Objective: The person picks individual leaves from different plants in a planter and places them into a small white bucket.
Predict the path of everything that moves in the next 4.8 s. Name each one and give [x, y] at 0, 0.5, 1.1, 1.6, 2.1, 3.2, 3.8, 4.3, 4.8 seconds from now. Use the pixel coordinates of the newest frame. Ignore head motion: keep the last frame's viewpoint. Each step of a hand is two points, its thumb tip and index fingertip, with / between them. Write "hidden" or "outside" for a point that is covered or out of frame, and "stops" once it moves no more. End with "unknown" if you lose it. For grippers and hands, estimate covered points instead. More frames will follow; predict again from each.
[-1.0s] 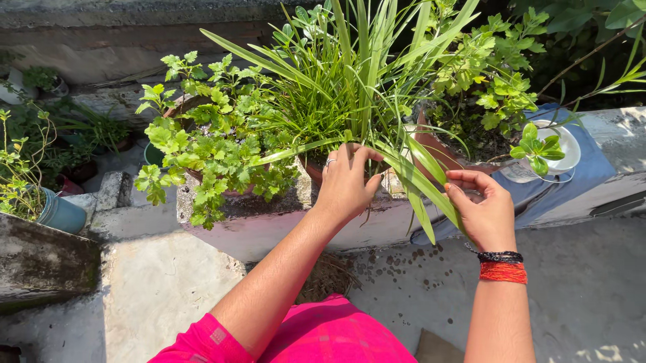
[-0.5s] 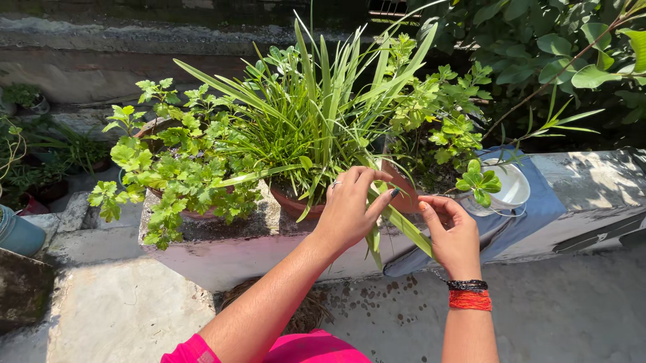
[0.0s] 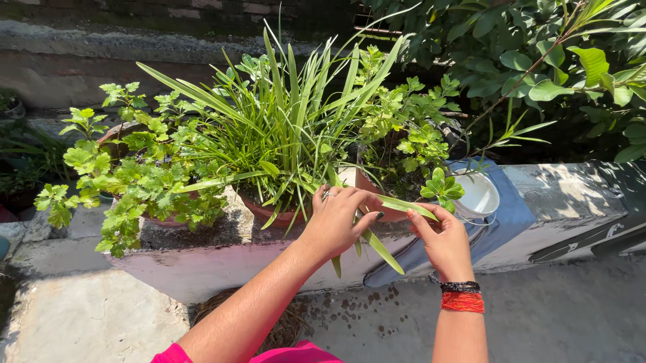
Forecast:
small white bucket: [472, 196] [472, 196] [472, 196] [472, 196] [487, 191] [522, 169] [48, 336] outside outside
left hand: [374, 218]/[374, 203] [385, 205]/[388, 195] [391, 236]/[399, 222] [471, 233]/[474, 215] [496, 210]/[495, 197] [481, 189]/[466, 179] outside outside outside
right hand: [408, 215]/[408, 208] [425, 202]/[425, 194] [443, 234]/[441, 229] [485, 218]/[481, 213] [469, 218]/[473, 205] [547, 204]/[546, 211] outside/[103, 351] outside outside

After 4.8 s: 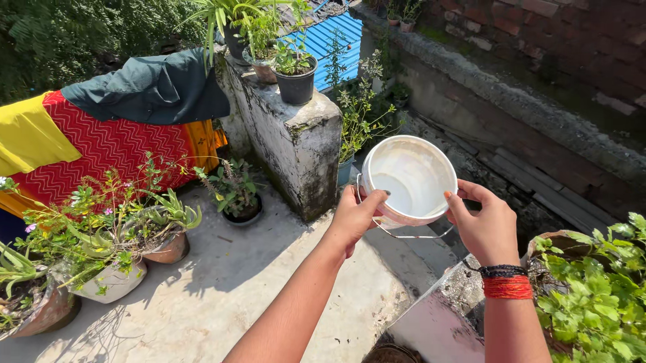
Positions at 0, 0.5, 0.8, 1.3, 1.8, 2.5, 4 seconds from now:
small white bucket: [407, 182] [374, 120] [389, 98] [450, 80] [507, 77] [526, 78] [532, 90]
left hand: [385, 194]/[373, 190] [351, 117]/[348, 122] [364, 92]/[364, 101] [424, 74]/[420, 86] [460, 63]/[467, 66] [482, 60]/[486, 64] [487, 70]/[489, 72]
right hand: [449, 194]/[457, 182] [394, 139]/[417, 135] [402, 117]/[409, 127] [461, 93]/[459, 99] [514, 89]/[512, 94] [533, 87]/[533, 93] [539, 100]/[537, 104]

